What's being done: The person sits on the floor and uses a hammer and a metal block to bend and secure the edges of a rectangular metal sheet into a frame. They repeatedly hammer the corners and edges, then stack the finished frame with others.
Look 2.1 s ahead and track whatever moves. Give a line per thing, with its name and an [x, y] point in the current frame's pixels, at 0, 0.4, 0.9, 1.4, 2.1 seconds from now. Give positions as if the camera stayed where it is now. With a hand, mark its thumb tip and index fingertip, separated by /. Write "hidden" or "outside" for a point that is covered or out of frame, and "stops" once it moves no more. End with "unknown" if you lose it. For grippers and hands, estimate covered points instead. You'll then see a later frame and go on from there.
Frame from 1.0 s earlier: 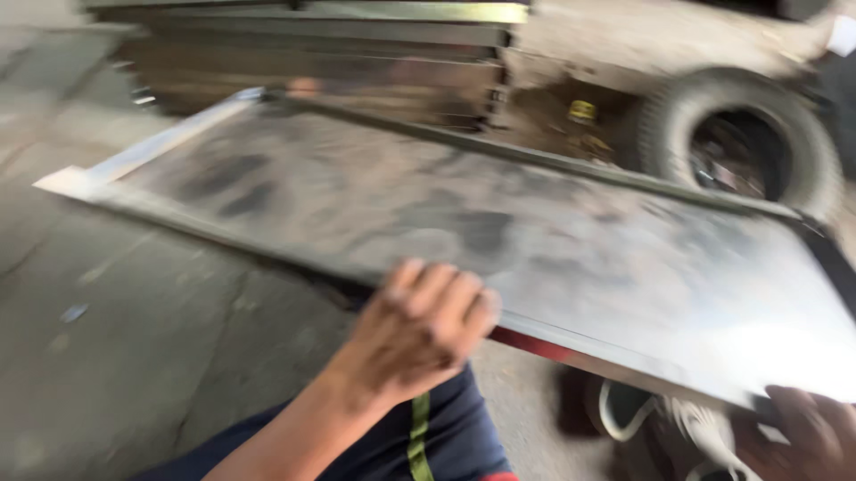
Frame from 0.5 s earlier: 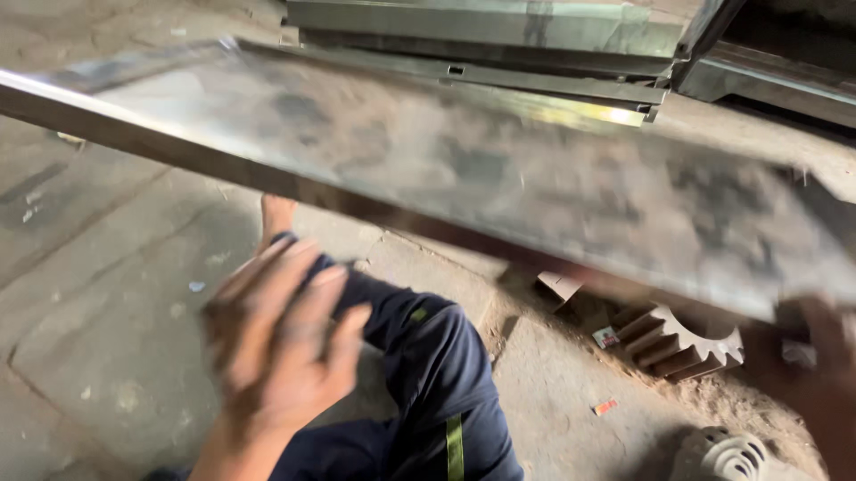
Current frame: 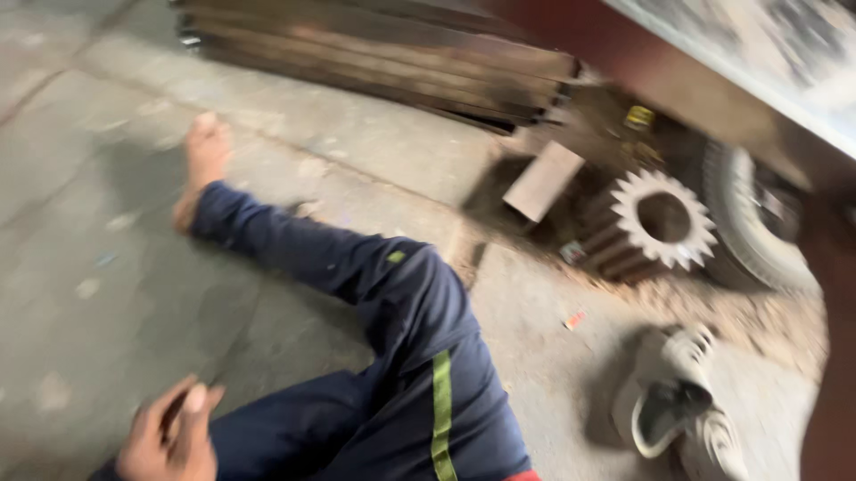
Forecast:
rectangular metal sheet frame: [709, 60] [345, 85] [343, 147] [574, 149] [740, 150]
left hand: [211, 387]/[201, 381] [336, 334]/[334, 332] [234, 356]/[261, 346] [238, 275]/[238, 268] [186, 333]/[173, 338]
right hand: [658, 105]/[672, 82] [399, 146]/[387, 121] [666, 265]/[703, 247] unknown

